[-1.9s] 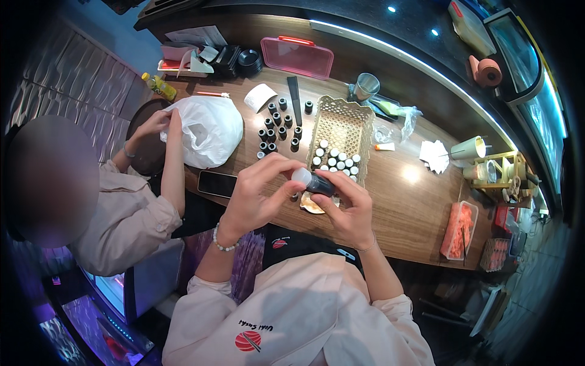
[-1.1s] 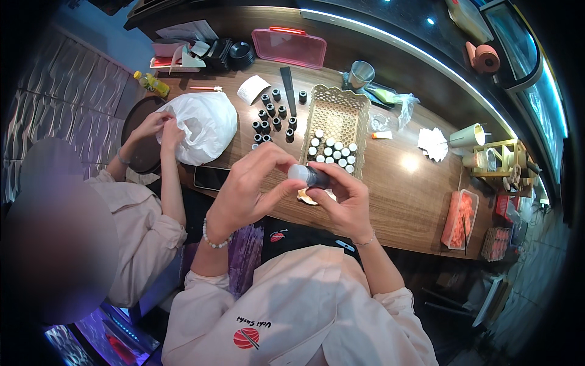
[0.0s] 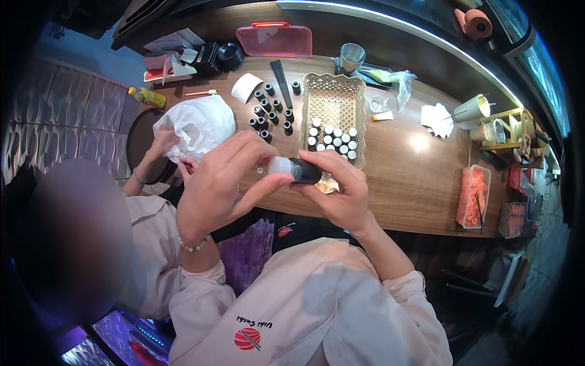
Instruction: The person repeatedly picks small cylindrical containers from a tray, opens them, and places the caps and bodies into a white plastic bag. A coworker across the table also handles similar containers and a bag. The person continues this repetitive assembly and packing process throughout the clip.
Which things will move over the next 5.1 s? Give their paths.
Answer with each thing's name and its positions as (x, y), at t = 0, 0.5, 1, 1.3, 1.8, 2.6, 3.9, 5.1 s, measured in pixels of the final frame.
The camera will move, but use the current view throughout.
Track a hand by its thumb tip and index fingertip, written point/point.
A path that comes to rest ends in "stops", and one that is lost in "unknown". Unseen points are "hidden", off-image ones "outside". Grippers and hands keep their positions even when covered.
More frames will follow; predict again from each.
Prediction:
small dark sauce bottle: (304, 171) (303, 175) (304, 172) (308, 170) (307, 177) (316, 174) (339, 169) (346, 169)
translucent white screw cap: (280, 167) (280, 170) (288, 166) (285, 165) (293, 171) (292, 169) (315, 163) (325, 163)
left hand: (279, 181)/(273, 158) (266, 180)/(282, 154) (272, 179)/(292, 153) (282, 182)/(281, 152) (269, 176)/(296, 156) (290, 184)/(293, 154) (314, 188)/(322, 134) (319, 188)/(330, 147)
right hand: (296, 187)/(300, 149) (294, 193)/(290, 155) (307, 187)/(290, 163) (298, 188)/(298, 149) (306, 190)/(293, 165) (293, 196)/(303, 154) (325, 174)/(316, 160) (333, 172)/(320, 164)

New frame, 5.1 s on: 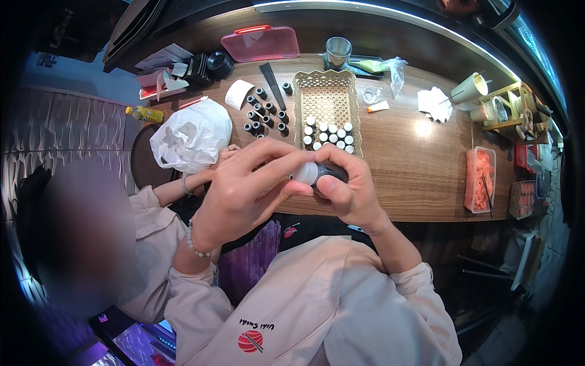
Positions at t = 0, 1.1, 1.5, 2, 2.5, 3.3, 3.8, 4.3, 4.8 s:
small dark sauce bottle: (329, 175) (328, 179) (334, 171) (337, 179) (340, 175) (344, 168) (338, 171) (326, 158) (325, 93)
translucent white screw cap: (306, 172) (303, 173) (314, 170) (317, 178) (319, 173) (321, 165) (314, 174) (317, 152) (320, 88)
left hand: (304, 197)/(309, 157) (317, 187)/(297, 161) (299, 179)/(318, 156) (304, 192)/(324, 162) (314, 199)/(343, 170) (301, 179)/(320, 147) (303, 191)/(309, 147) (300, 162)/(324, 136) (320, 95)/(323, 85)
right hand: (315, 180)/(306, 172) (305, 196)/(308, 162) (315, 180)/(309, 164) (311, 192)/(316, 162) (338, 170)/(311, 174) (325, 179)/(319, 163) (321, 180)/(314, 167) (326, 136)/(318, 155) (383, 108)/(357, 122)

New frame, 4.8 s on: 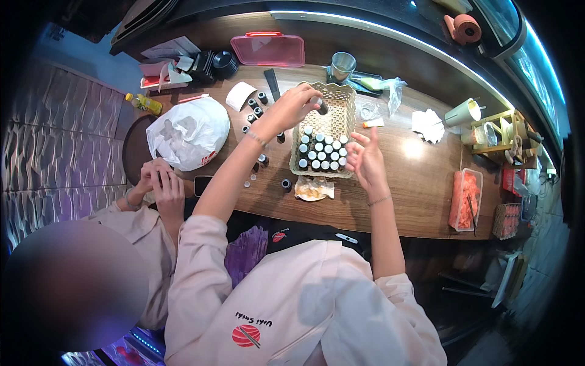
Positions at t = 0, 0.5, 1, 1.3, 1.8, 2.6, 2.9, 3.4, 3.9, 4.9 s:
small dark sauce bottle: (322, 107) (312, 117) (304, 126) stops
translucent white screw cap: (317, 102) (310, 114) (305, 124) stops
small clear bottle stopper: (247, 184) (247, 184) (247, 184) (247, 184) (247, 184) (247, 184) (337, 200) (336, 196) (340, 191) (351, 176)
left hand: (316, 108)/(320, 99) (306, 124)/(303, 125) (278, 116)/(276, 107) (245, 180)/(238, 175) (259, 179)/(254, 175) (266, 204)/(264, 201) (270, 189)/(268, 185) (277, 174)/(275, 171) (281, 142)/(274, 130) (289, 137)/(278, 127)
right hand: (375, 126)/(348, 136) (406, 173)/(386, 177) (401, 170)/(387, 173) (391, 168)/(384, 168) (360, 162)/(355, 165) (352, 194)/(353, 195) (339, 208)/(347, 204) (333, 201)/(339, 196) (347, 203)/(347, 200) (357, 176)/(357, 174)

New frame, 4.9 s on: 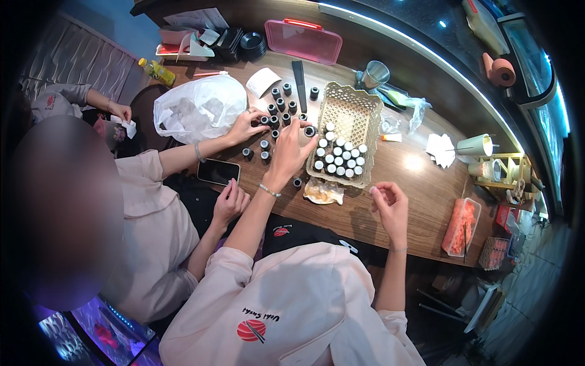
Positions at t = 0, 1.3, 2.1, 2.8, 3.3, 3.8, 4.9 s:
small dark sauce bottle: (309, 132) (331, 128) (343, 140) (353, 154) (347, 147) (352, 157) (379, 154)
small clear bottle stopper: (373, 190) (348, 119) (356, 134) (364, 150) (360, 143) (364, 153) (386, 144)
left hand: (315, 137)/(306, 126) (336, 144)/(331, 114) (341, 153)/(343, 123) (352, 171)/(356, 136) (357, 167)/(355, 126) (351, 176)/(358, 136) (180, 112)/(178, 111)
right hand: (373, 189)/(374, 187) (343, 119)/(342, 117) (357, 131)/(355, 118) (378, 147)/(371, 139) (361, 147)/(357, 135) (366, 152)/(345, 129) (391, 148)/(373, 144)

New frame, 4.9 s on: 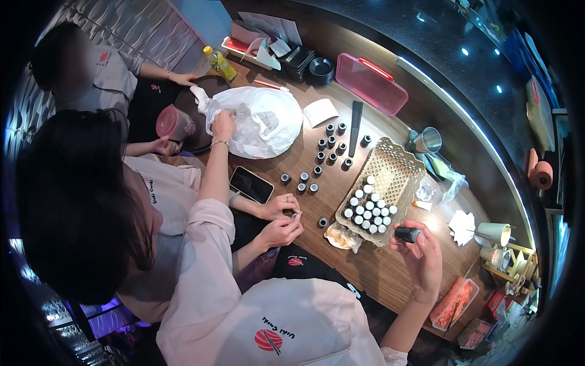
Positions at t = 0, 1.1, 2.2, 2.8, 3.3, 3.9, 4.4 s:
small dark sauce bottle: (408, 235) (389, 238) (387, 251) (396, 247) (413, 257) (391, 284) (390, 283)
small clear bottle stopper: (417, 236) (397, 236) hidden hidden hidden hidden hidden
translucent white screw cap: hidden (301, 153) (389, 248) (396, 239) (417, 251) (405, 289) (404, 291)
left hand: (232, 116)/(231, 113) (281, 149)/(309, 141) (376, 256)/(399, 247) (390, 257)/(388, 238) (392, 249)/(418, 232) (392, 266)/(403, 274) (400, 247)/(397, 284)
right hand: (419, 235)/(406, 223) (390, 242)/(383, 226) (370, 264)/(386, 239) (376, 252)/(402, 231) (389, 269)/(418, 238) (396, 301)/(413, 279) (397, 301)/(411, 281)

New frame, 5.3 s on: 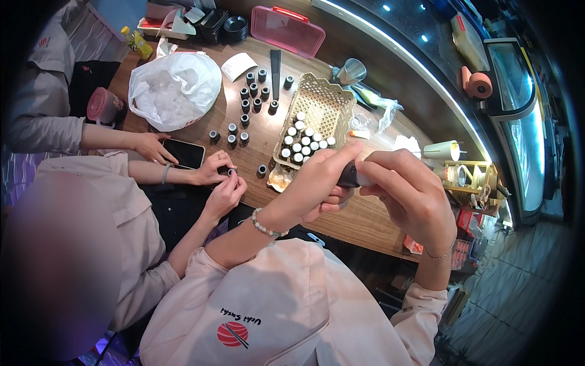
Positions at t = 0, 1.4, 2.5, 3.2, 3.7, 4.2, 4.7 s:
small dark sauce bottle: (348, 175) (339, 176) (306, 172) (306, 134) (309, 141) (308, 134) (308, 134)
translucent white screw cap: (364, 176) hidden hidden (307, 131) stops
left hand: (356, 142)/(357, 175) (332, 156)/(332, 177) (301, 157)/(301, 168) (244, 133)/(238, 128) (203, 117)/(197, 113) (185, 125)/(178, 123) (185, 134)/(171, 118)
right hand: (374, 191)/(363, 167) (343, 159)/(341, 178) (308, 161)/(311, 179) (300, 133)/(309, 128) (303, 142)/(307, 141) (327, 183)/(326, 183) (325, 178)/(323, 177)

